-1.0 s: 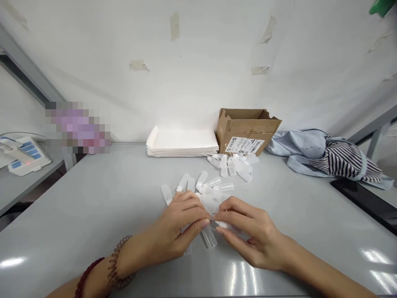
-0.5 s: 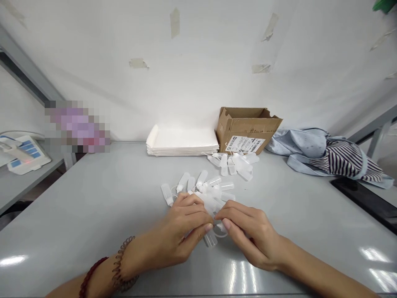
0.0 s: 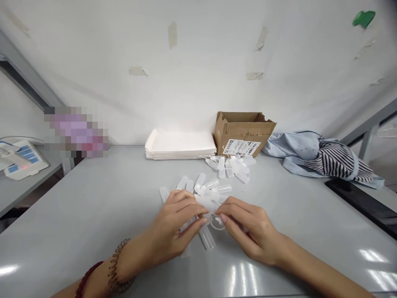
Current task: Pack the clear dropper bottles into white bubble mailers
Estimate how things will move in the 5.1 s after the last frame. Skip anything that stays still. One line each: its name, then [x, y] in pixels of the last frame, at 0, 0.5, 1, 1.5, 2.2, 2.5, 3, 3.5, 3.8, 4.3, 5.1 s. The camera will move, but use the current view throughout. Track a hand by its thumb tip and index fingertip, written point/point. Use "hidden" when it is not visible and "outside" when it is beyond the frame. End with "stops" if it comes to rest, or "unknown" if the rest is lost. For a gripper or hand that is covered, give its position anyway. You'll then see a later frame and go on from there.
clear dropper bottle with white cap: [223, 222] [223, 225] [222, 227] [222, 229] [221, 231] [224, 225] [221, 227] hidden hidden hidden hidden
clear dropper bottle with white cap: hidden hidden hidden hidden hidden hidden hidden [250, 172] [241, 170] [238, 172] [236, 176]
left hand: [204, 220]/[211, 219] [204, 222]/[209, 227] [204, 225]/[211, 232] [205, 227]/[213, 233] [206, 229]/[212, 236] [206, 225]/[212, 224] [206, 225]/[212, 229] [185, 195]/[191, 198] [185, 200]/[190, 201] [186, 197]/[191, 203] [187, 198]/[193, 197]
right hand: [226, 220]/[216, 225] [224, 220]/[215, 226] [222, 220]/[216, 231] [222, 220]/[216, 231] [220, 221]/[215, 232] [224, 215]/[218, 226] [221, 218]/[216, 227] [244, 169]/[241, 168] [239, 174]/[234, 165] [236, 173]/[231, 170] [244, 174]/[244, 172]

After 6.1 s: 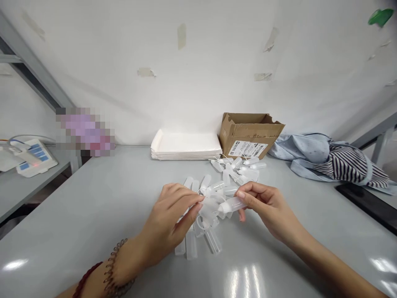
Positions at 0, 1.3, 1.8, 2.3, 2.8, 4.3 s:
clear dropper bottle with white cap: [232, 204] [234, 206] [236, 210] [236, 212] [235, 215] [230, 208]
left hand: [197, 206]/[207, 205] [207, 218]/[215, 223] [206, 219]/[216, 223] [206, 219]/[216, 224] [203, 219]/[213, 225] [201, 212]/[210, 215]
right hand: [237, 192]/[236, 201] [240, 197]/[241, 205] [240, 198]/[242, 205] [241, 200]/[243, 206] [244, 214]/[243, 212] [233, 215]/[225, 203]

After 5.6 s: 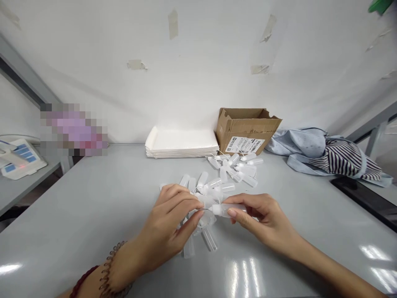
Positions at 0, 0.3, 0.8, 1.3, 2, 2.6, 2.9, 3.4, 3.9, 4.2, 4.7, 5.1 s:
clear dropper bottle with white cap: [228, 210] [230, 215] [229, 217] [230, 221] [231, 211] [215, 205] [215, 205] [215, 205] hidden hidden hidden hidden
clear dropper bottle with white cap: hidden hidden hidden hidden hidden hidden [249, 172] [250, 167] [225, 208] [226, 212] [228, 216] [228, 216]
left hand: [199, 210]/[206, 211] [203, 217]/[211, 221] [205, 223]/[213, 228] [203, 223]/[212, 230] [206, 214]/[208, 211] [199, 207]/[199, 216] [195, 202]/[188, 219] [194, 203]/[193, 215] [194, 201]/[199, 191] [192, 200]/[197, 203] [200, 207]/[202, 213] [198, 211]/[204, 215]
right hand: [227, 210]/[220, 211] [227, 206]/[225, 217] [228, 204]/[234, 223] [228, 205]/[239, 225] [232, 204]/[229, 210] [238, 186]/[237, 182] [247, 178]/[246, 178] [250, 171]/[246, 165] [227, 211]/[218, 200] [227, 214]/[217, 204] [231, 220]/[212, 210] [231, 218]/[213, 211]

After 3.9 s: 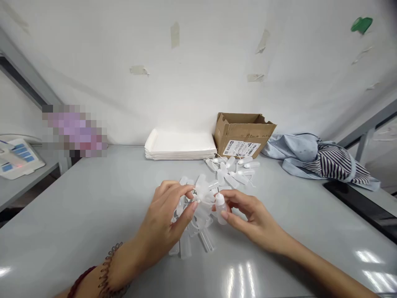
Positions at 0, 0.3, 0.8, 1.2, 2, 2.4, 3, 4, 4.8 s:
clear dropper bottle with white cap: [221, 209] [222, 213] [224, 216] [224, 216] [225, 220] [225, 222] [225, 223] stops
left hand: [192, 202]/[197, 192] [189, 201]/[195, 204] [197, 208]/[200, 213] [196, 211]/[201, 215] [199, 216]/[206, 220] [200, 218]/[208, 225] [199, 220]/[209, 223] [200, 222]/[207, 229] [202, 220]/[206, 225]
right hand: [223, 212]/[215, 201] [223, 215]/[214, 205] [227, 221]/[209, 211] [227, 219]/[210, 211] [225, 222]/[210, 216] [224, 226]/[208, 219] [221, 225]/[209, 221] [221, 228]/[214, 225] [226, 225]/[215, 222]

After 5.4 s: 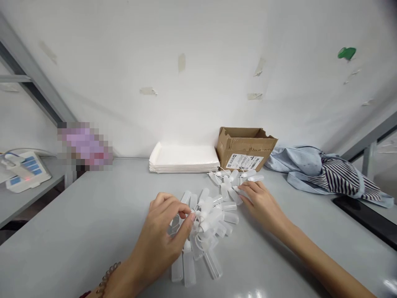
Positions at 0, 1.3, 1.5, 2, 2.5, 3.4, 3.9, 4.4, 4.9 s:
clear dropper bottle with white cap: [243, 192] [233, 215] [226, 228] [223, 232] [224, 232] [224, 232] [222, 237] [224, 234] [224, 241]
left hand: [189, 213]/[191, 219] [193, 211]/[198, 215] [193, 212]/[198, 213] [199, 221]/[203, 226] [202, 223]/[203, 223] [201, 227]/[203, 234] [199, 233]/[206, 242] [203, 231]/[207, 236] [205, 238]/[212, 247]
right hand: [241, 193]/[235, 190] [237, 214]/[226, 210] [228, 224]/[217, 223] [219, 228]/[211, 234] [222, 229]/[211, 233] [221, 234]/[214, 238] [222, 244]/[209, 236] [224, 241]/[214, 236] [224, 248]/[214, 244]

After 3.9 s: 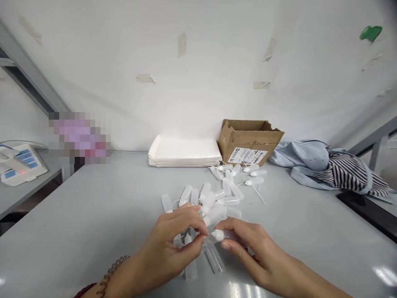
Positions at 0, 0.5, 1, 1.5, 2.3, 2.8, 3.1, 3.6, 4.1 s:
clear dropper bottle with white cap: [226, 237] [228, 233] [228, 241] [231, 226] [226, 236] [195, 187] [195, 196] [190, 189] [190, 189]
clear dropper bottle with white cap: [256, 180] [256, 180] [256, 180] [256, 180] [256, 180] [244, 190] [240, 190] [242, 200] [241, 206]
left hand: [201, 231]/[208, 241] [205, 229]/[210, 235] [207, 236]/[215, 246] [205, 229]/[209, 227] [203, 230]/[207, 240] [175, 189]/[174, 199] [181, 199]/[177, 210] [190, 205]/[192, 201] [202, 226]/[206, 220]
right hand: [225, 242]/[212, 234] [227, 240]/[217, 234] [227, 247]/[217, 242] [230, 235]/[220, 230] [223, 243]/[212, 232] [241, 193]/[232, 189] [240, 195]/[235, 199] [246, 197]/[242, 190] [248, 203]/[243, 193]

